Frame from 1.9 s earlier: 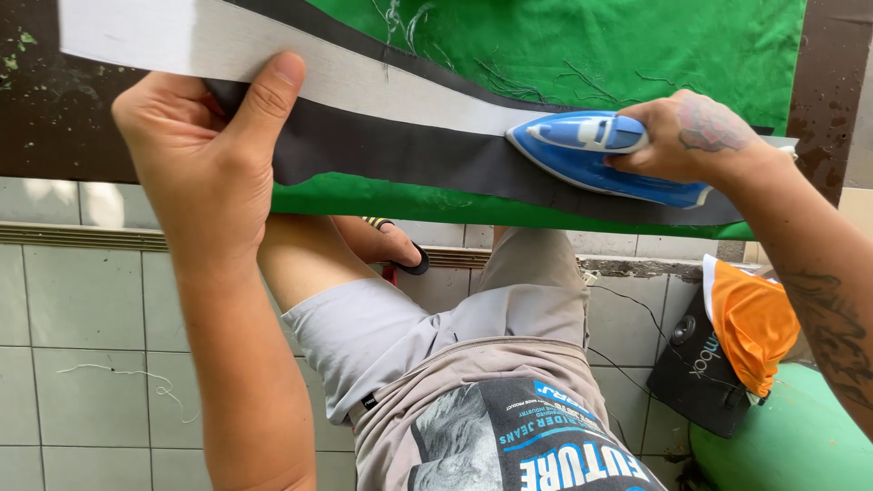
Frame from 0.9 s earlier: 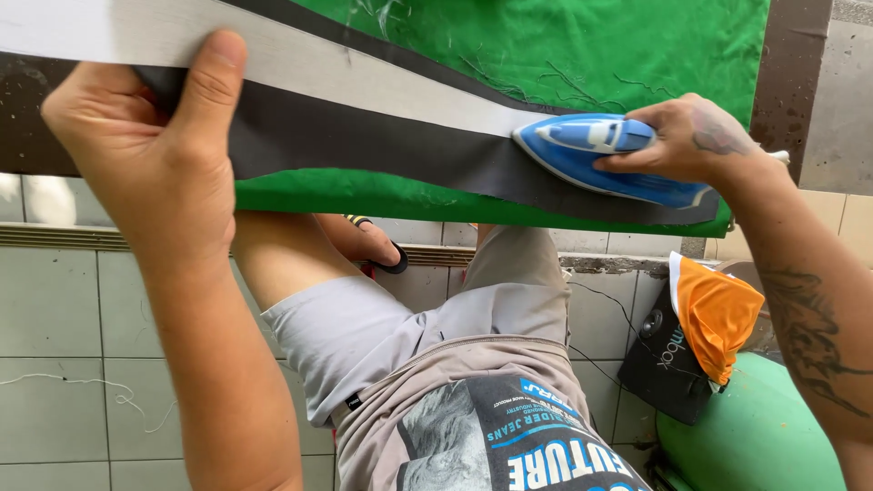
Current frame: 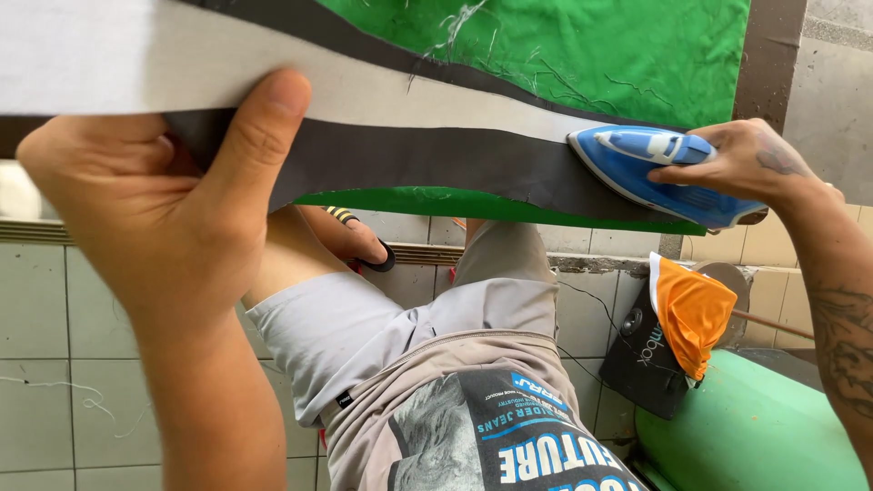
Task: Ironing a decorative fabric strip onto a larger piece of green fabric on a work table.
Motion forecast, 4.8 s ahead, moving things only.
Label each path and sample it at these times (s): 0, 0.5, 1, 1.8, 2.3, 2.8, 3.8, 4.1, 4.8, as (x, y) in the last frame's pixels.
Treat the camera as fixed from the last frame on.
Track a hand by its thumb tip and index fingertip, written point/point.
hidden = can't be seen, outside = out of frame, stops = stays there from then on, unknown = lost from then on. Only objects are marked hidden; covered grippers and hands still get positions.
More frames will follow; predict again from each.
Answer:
blue and white clothes iron: (666, 169) (622, 151) (536, 138) (412, 119) (387, 115) (458, 141) (478, 135) (499, 127) (556, 128)
dark gray fabric piece with white strip: (450, 130) (426, 112) (417, 127) (442, 148) (439, 152) (447, 141) (460, 121) (450, 121) (453, 126)
left hand: (300, 67)/(269, 95) (203, 2)/(184, 83) (204, 31)/(199, 50) (248, 88)/(236, 91) (256, 83)/(240, 97) (242, 86)/(236, 83) (265, 71)/(245, 82) (260, 75)/(240, 80) (252, 76)/(238, 74)
right hand: (656, 175)/(668, 158) (607, 161)/(620, 145) (510, 143)/(549, 147) (380, 121)/(436, 121) (349, 113)/(412, 110) (423, 134)/(468, 148) (467, 106)/(486, 135) (490, 92)/(507, 134) (563, 85)/(572, 118)

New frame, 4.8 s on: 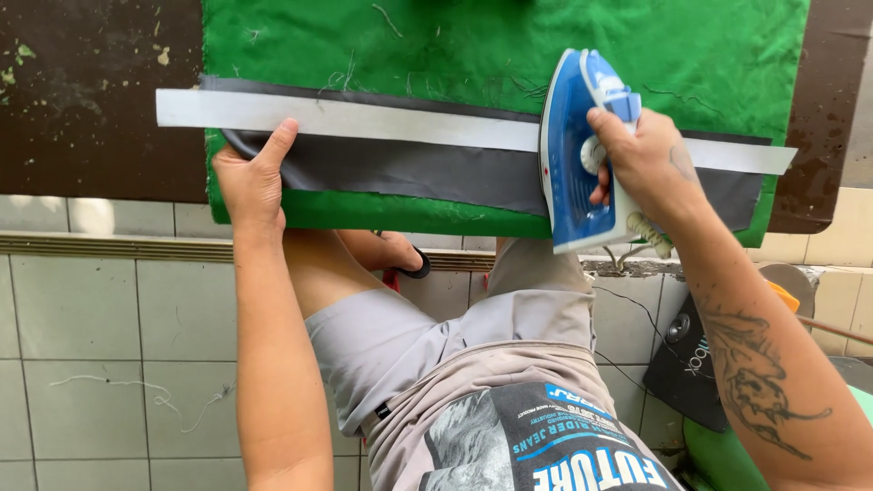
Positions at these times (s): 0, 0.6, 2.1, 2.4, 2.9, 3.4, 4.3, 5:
blue and white clothes iron: (589, 153) (768, 145) (592, 150) (595, 150) (678, 176) (643, 170) (525, 154) (537, 154)
dark gray fabric piece with white strip: (484, 153) (470, 152) (468, 152) (473, 154) (470, 153) (466, 152) (448, 153) (458, 155)
left hand: (295, 120)/(283, 118) (291, 117)/(280, 115) (285, 112)/(268, 104) (281, 112)/(265, 106) (281, 114)/(262, 104) (282, 113)/(267, 107) stops
right hand: (596, 110)/(607, 142) (762, 160)/(777, 149) (586, 157)/(607, 147) (590, 159)/(610, 149) (669, 183)/(673, 152) (635, 181)/(648, 164) (514, 159)/(545, 144) (763, 240)/(737, 217)

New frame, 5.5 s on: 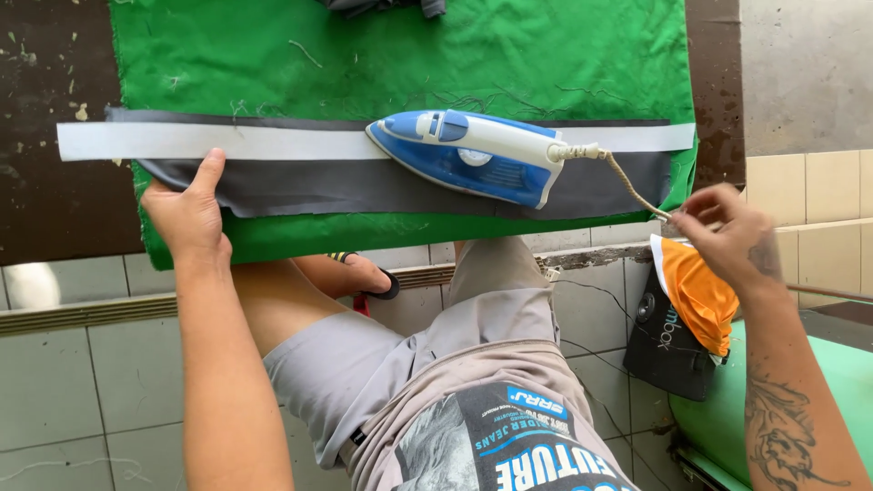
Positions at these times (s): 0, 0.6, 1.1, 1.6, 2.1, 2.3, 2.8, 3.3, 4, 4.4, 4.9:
blue and white clothes iron: (472, 155) (472, 155) (474, 150) (479, 151) (617, 108) (645, 145) (616, 161) (612, 170) (631, 174) (607, 154) (603, 168)
right hand: (657, 231)/(663, 227) (614, 178)/(619, 168) (471, 145)/(491, 133) (456, 152)/(479, 146) (614, 123)/(625, 117) (644, 154)/(648, 143) (619, 164)/(636, 163) (605, 165)/(630, 166) (630, 147)/(645, 168) (608, 126)/(621, 144) (601, 150)/(617, 160)

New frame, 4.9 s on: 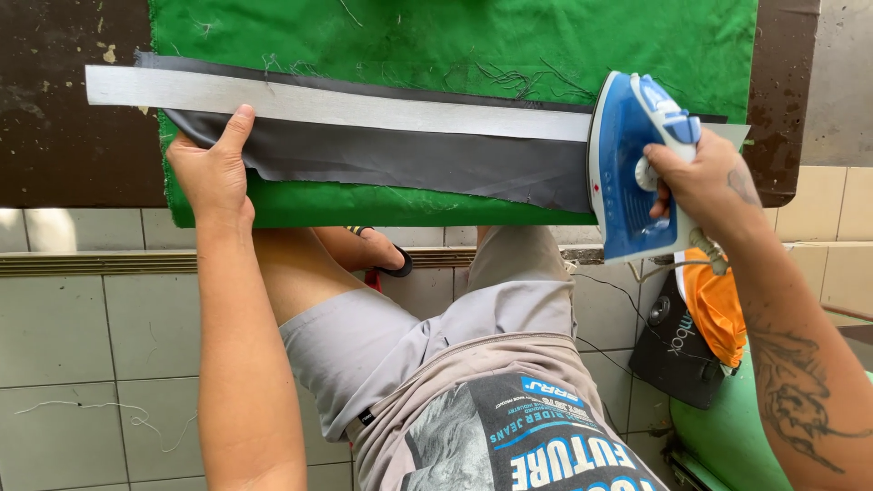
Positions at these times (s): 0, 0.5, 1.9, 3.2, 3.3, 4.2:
blue and white clothes iron: (641, 166) (646, 149) (657, 137) (613, 151) (607, 166) (560, 148)
dark gray fabric piece with white strip: (423, 139) (423, 137) (447, 140) (463, 141) stops
left hand: (250, 108)/(234, 102) (250, 108)/(234, 102) (288, 123)/(267, 148) (300, 108)/(270, 93) (299, 109)/(271, 94) (304, 104)/(253, 102)
right hand: (646, 148)/(662, 159) (652, 124)/(667, 141) (667, 113)/(677, 124) (624, 149)/(634, 150) (619, 161)/(625, 161) (557, 141)/(567, 147)

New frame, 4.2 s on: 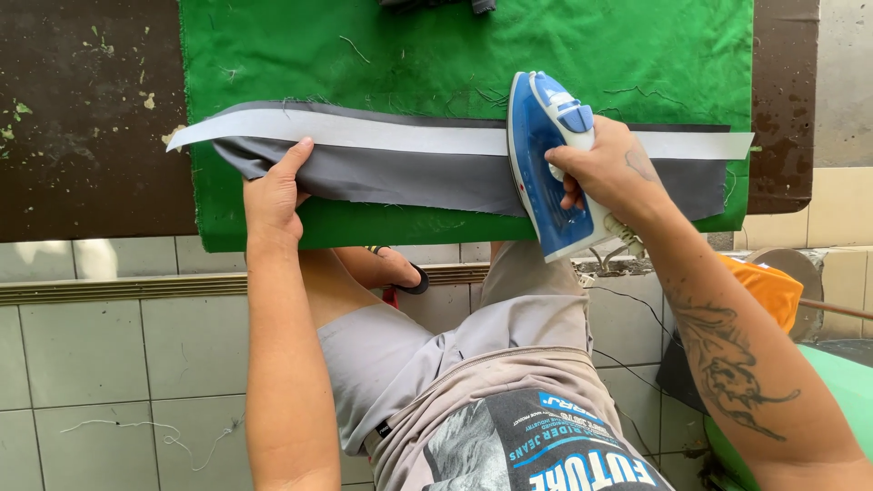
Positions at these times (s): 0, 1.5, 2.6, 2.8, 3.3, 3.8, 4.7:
blue and white clothes iron: (557, 166) (527, 200) (574, 143) (597, 147) (546, 169) (520, 154) (502, 159)
left hand: (317, 137)/(273, 137) (305, 147)/(273, 145) (301, 144)/(278, 141) (297, 143)/(282, 142) (305, 141)/(273, 145) stops
right hand: (554, 160)/(564, 165) (520, 191)/(536, 195) (563, 134)/(582, 144) (584, 143)/(605, 147) (547, 164)/(562, 167) (519, 142)/(530, 142) (500, 158)/(507, 153)

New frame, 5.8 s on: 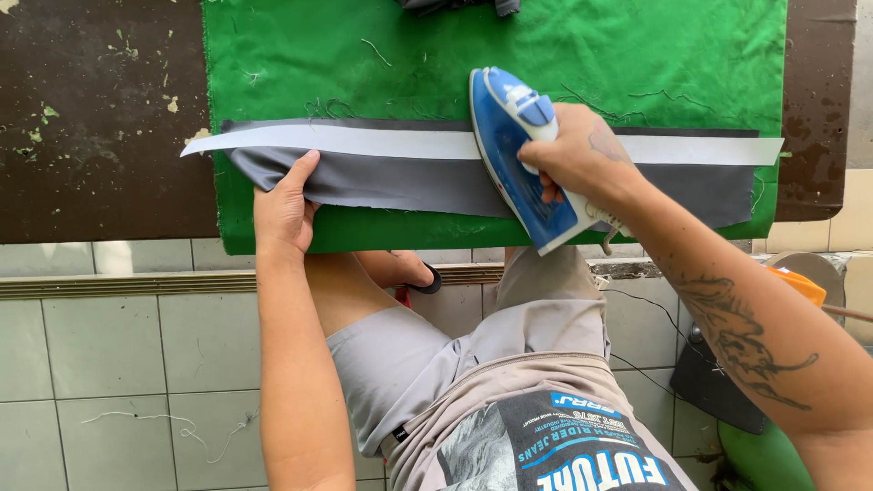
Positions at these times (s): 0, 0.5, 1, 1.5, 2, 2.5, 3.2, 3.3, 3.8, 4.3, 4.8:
blue and white clothes iron: (527, 161) (546, 197) (672, 213) (682, 153) (704, 202) (749, 155) (752, 176) (740, 176) (694, 178) (658, 179) (626, 177)
left hand: (319, 152)/(291, 147) (314, 155)/(297, 148) (313, 158)/(300, 148) (299, 138)/(292, 131) (347, 155)/(281, 140) (470, 159)/(469, 124) (463, 167)/(465, 131) (461, 167)/(464, 132) (425, 167)/(430, 136) (406, 169)/(406, 130) (382, 169)/(365, 120)
right hand: (525, 158)/(536, 158) (552, 193)/(563, 191) (667, 186)/(690, 200) (688, 126)/(698, 136) (710, 186)/(725, 197) (760, 133)/(770, 145) (789, 191)/(791, 175) (777, 192)/(778, 178) (724, 188)/(736, 179) (691, 190)/(707, 179) (653, 187)/(660, 171)

